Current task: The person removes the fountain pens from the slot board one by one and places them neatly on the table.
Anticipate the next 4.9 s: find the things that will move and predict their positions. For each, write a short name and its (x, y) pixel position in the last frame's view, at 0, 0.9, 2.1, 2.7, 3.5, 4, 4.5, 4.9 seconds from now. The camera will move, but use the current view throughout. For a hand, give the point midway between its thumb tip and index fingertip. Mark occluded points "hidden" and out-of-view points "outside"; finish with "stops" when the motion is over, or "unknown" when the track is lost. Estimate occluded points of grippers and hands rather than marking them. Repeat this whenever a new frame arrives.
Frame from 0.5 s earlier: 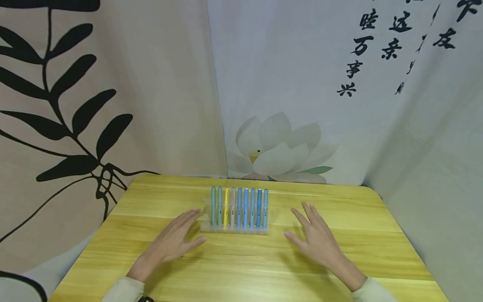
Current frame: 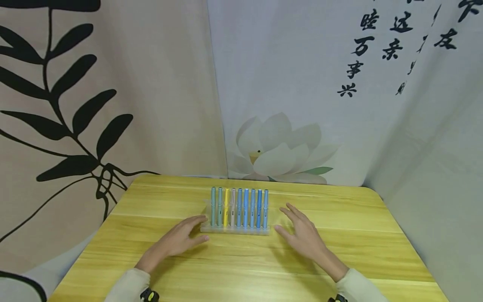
gray-blue fountain pen: (266, 209) (266, 209) (266, 208) (273, 207) (293, 218) (298, 224) (298, 232) (297, 236)
right hand: (273, 215) (263, 211) (261, 209) (268, 207) (288, 216) (294, 222) (294, 228) (293, 233)

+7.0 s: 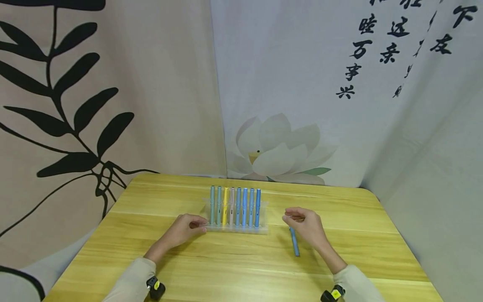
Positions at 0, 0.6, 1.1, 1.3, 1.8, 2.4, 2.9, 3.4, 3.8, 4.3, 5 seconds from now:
dark blue fountain pen: (258, 207) (258, 207) (258, 207) (258, 208) (258, 209) (258, 208) (260, 205) (266, 204) (274, 206) (285, 208) (298, 215)
right hand: (279, 214) (262, 213) (254, 212) (253, 212) (252, 213) (252, 213) (254, 208) (260, 207) (268, 209) (279, 211) (292, 217)

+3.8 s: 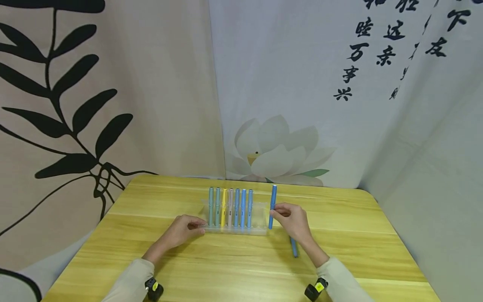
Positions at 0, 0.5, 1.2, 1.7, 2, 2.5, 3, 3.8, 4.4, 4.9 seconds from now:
dark blue fountain pen: (272, 206) (284, 209) (297, 216) (302, 224) (303, 229) (302, 233) (302, 234) (300, 240) stops
right hand: (267, 210) (278, 212) (290, 218) (296, 225) (297, 229) (296, 233) (295, 234) (295, 228) (279, 215) (261, 214)

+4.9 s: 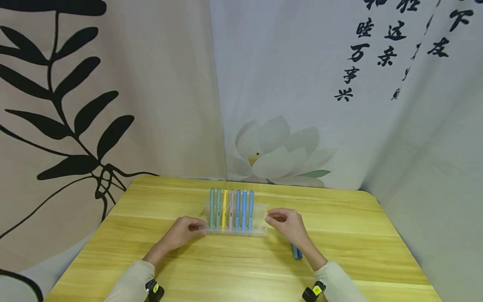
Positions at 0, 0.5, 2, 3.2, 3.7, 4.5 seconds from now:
gray-blue fountain pen: (251, 210) (251, 210) (251, 209) (271, 206) (283, 207) (299, 215)
right hand: (262, 215) (249, 214) (246, 212) (265, 209) (278, 210) (294, 217)

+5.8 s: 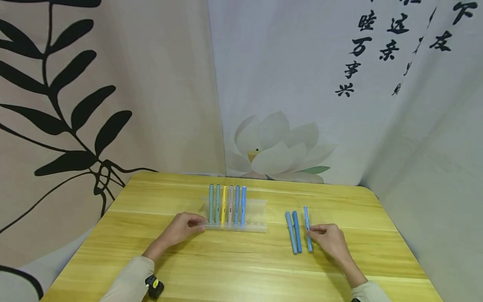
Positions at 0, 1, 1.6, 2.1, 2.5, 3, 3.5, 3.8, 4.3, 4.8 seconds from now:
right hand: (303, 231) (302, 230) (288, 215) (270, 209) (256, 210) (245, 210) (238, 212) (239, 213) (239, 212) (241, 206)

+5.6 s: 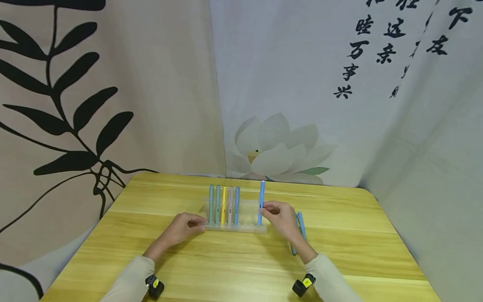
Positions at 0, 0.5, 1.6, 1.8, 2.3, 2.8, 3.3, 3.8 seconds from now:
bright light blue fountain pen: (261, 203) (274, 204) (306, 212) (310, 214) (314, 222) (313, 230) (312, 232) (309, 232)
right hand: (256, 208) (269, 208) (300, 214) (305, 217) (309, 225) (309, 232) stops

